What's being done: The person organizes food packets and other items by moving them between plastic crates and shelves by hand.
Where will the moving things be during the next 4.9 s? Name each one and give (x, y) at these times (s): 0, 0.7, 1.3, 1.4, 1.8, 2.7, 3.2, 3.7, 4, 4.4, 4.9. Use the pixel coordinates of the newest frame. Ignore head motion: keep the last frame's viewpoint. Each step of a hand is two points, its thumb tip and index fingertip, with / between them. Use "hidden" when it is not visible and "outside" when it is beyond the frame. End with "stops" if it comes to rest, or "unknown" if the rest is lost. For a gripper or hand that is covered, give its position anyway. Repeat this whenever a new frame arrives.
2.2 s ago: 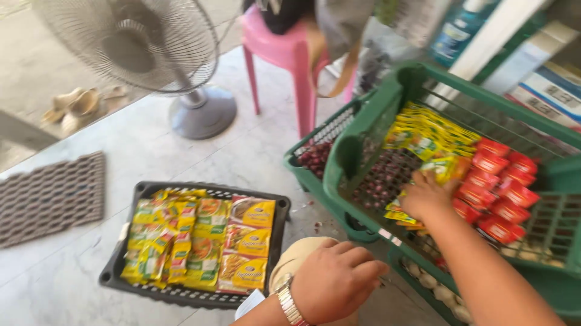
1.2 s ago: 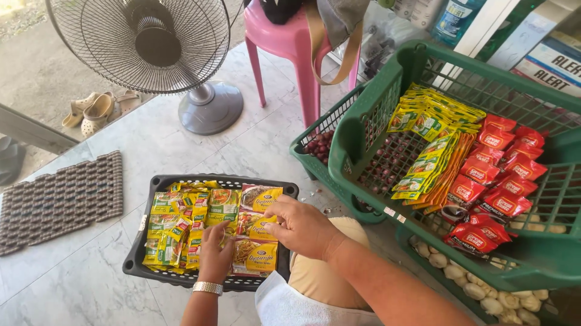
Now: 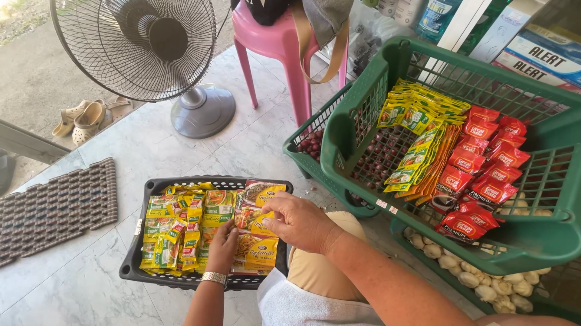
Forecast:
yellow oyster sauce sachet strip: (258, 224) (259, 225) (261, 225) (260, 225) (259, 225) (242, 233) (313, 199) (491, 192) outside outside outside
left hand: (235, 229)/(233, 220) (246, 232)/(227, 214) (258, 225)/(246, 214) (258, 225)/(247, 213) (258, 235)/(236, 214) (227, 242)/(215, 225) (260, 211)/(259, 195) (380, 195)/(380, 181) (458, 160)/(462, 158) (430, 150)/(432, 137) (432, 161)/(424, 138)
right hand: (266, 222)/(267, 214) (266, 222)/(267, 215) (264, 223)/(264, 215) (264, 223)/(263, 215) (265, 222)/(266, 213) (269, 219)/(270, 211) (272, 187)/(293, 160) (440, 166)/(427, 145) outside outside outside

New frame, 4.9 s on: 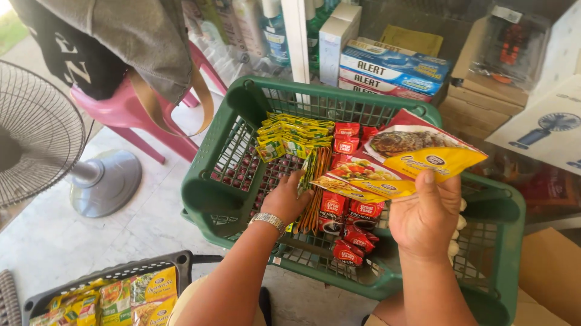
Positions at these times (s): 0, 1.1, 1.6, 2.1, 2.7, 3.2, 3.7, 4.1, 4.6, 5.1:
yellow oyster sauce sachet strip: (398, 163) (397, 166) (415, 162) (470, 164) (471, 171) (491, 187) (396, 182) (405, 192) (410, 187) (404, 193)
yellow-green Knorr sachet strip: (306, 177) (304, 168) (295, 160) (293, 157) (284, 141) (289, 129) (293, 129) (301, 128) (301, 133) (301, 133)
left hand: (310, 192)/(300, 169) (292, 196)/(291, 161) (278, 185)/(278, 152) (278, 178)/(273, 142) (280, 149)/(260, 132) (290, 140)/(271, 134) (293, 136)/(276, 133) (307, 137)/(305, 141) (244, 130)/(243, 125) (216, 168)/(199, 137)
right hand: (426, 173)/(431, 151) (432, 171)/(441, 146) (447, 169)/(458, 143) (545, 176)/(563, 147) (531, 183)/(551, 156) (548, 208)/(572, 178) (434, 183)/(430, 161) (450, 176)/(445, 155) (455, 172)/(449, 151) (445, 177)/(440, 158)

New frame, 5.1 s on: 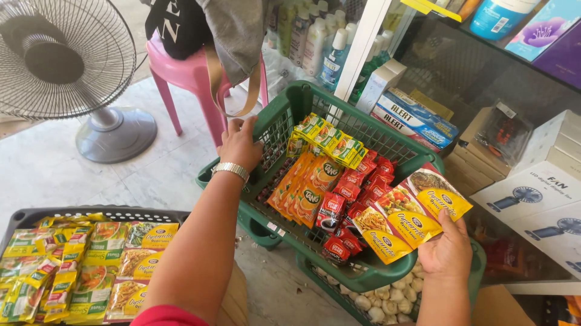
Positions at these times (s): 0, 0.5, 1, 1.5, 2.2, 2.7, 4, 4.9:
yellow oyster sauce sachet strip: (409, 216) (420, 222) (423, 221) (422, 226) (420, 229) (420, 231) (425, 223) (351, 213)
orange Tang sachet bunch: (306, 188) (306, 188) (306, 188) (308, 197) (316, 201) (323, 207) (328, 201) (323, 208)
left hand: (259, 147)/(256, 117) (252, 150)/(254, 125) (280, 157)/(288, 138) (291, 181)/(295, 169) (311, 188)/(310, 171) (331, 208)/(329, 183) (334, 224)/(338, 187) (340, 196)/(345, 182)
right hand: (446, 210)/(444, 196) (450, 221)/(453, 207) (448, 219)/(453, 201) (451, 223)/(454, 207) (449, 228)/(454, 215) (449, 231)/(455, 217) (456, 230)/(461, 215) (386, 214)/(386, 200)

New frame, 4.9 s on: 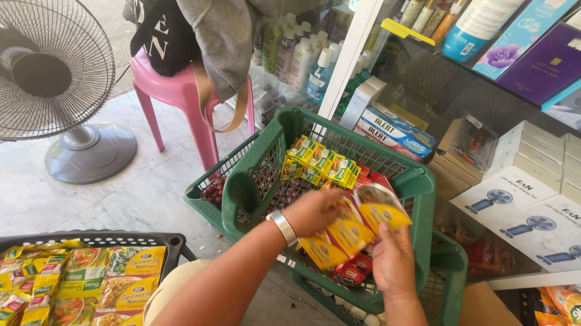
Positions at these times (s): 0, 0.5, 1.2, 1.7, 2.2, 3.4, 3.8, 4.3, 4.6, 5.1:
yellow oyster sauce sachet strip: (352, 226) (298, 207) (316, 211) (318, 213) (319, 215) (322, 210) stops
yellow oyster sauce sachet strip: (130, 290) (130, 290) (130, 290) (130, 290) (130, 290) (130, 290) (130, 290) (139, 298) (137, 297) (122, 303)
left hand: (340, 211)/(344, 196) (298, 196)/(301, 191) (317, 209)/(320, 193) (336, 217)/(327, 193) (310, 237)/(314, 213) (132, 314)/(126, 292) (129, 309)/(124, 289) (131, 303)/(118, 286) (131, 299)/(118, 285) (107, 293)/(113, 272)
right hand: (385, 224)/(384, 212) (442, 227)/(444, 221) (428, 234)/(429, 229) (428, 236)/(427, 231) (434, 236)/(434, 232) (292, 277)/(290, 269) (295, 276)/(294, 268) (297, 276)/(295, 268) (294, 278)/(293, 268) (286, 284)/(285, 277)

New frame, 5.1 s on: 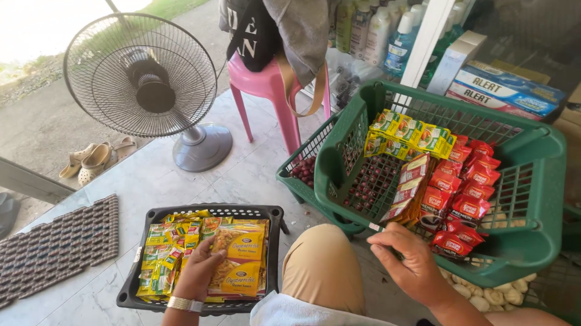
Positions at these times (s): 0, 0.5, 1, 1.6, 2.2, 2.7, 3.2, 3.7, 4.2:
yellow oyster sauce sachet strip: (236, 259) (231, 253) (295, 269) (514, 237) (525, 220) (495, 206) (532, 210) (516, 214) (517, 197)
left hand: (223, 251)/(225, 236) (206, 239)/(214, 222) (227, 250)/(245, 216) (421, 209)/(425, 184) (419, 224)/(423, 210) (412, 206)/(413, 199) (434, 219)/(428, 182) (437, 212)/(432, 190) (451, 225)/(434, 181)
right hand: (375, 247)/(374, 241) (343, 269)/(341, 265) (326, 262)/(330, 213) (509, 199)/(484, 184) (511, 204)/(494, 185) (480, 202)/(462, 186) (512, 210)/(494, 189) (537, 198)/(513, 171) (496, 201)/(486, 188)

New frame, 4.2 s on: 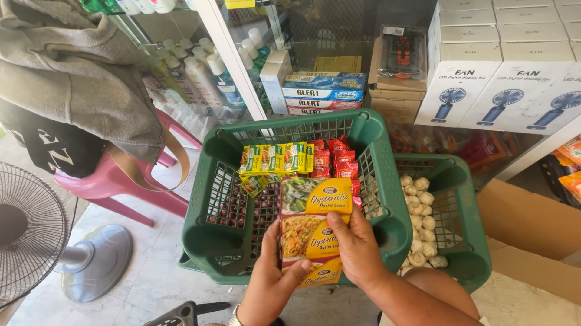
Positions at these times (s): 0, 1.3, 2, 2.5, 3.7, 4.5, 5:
yellow oyster sauce sachet strip: (315, 230) (332, 213) (382, 213) (369, 226) (332, 254) (286, 254) (343, 253)
left hand: (305, 258)/(283, 219) (332, 260)/(326, 235) (306, 249)/(307, 229) (328, 266)/(326, 233) (273, 234)/(272, 215) (213, 217)/(210, 203) (296, 268)/(283, 229)
right hand: (331, 216)/(323, 205) (322, 243)/(333, 185) (411, 194)/(365, 164) (407, 192)/(335, 183) (360, 208)/(301, 215) (345, 257)/(283, 272) (387, 226)/(306, 222)

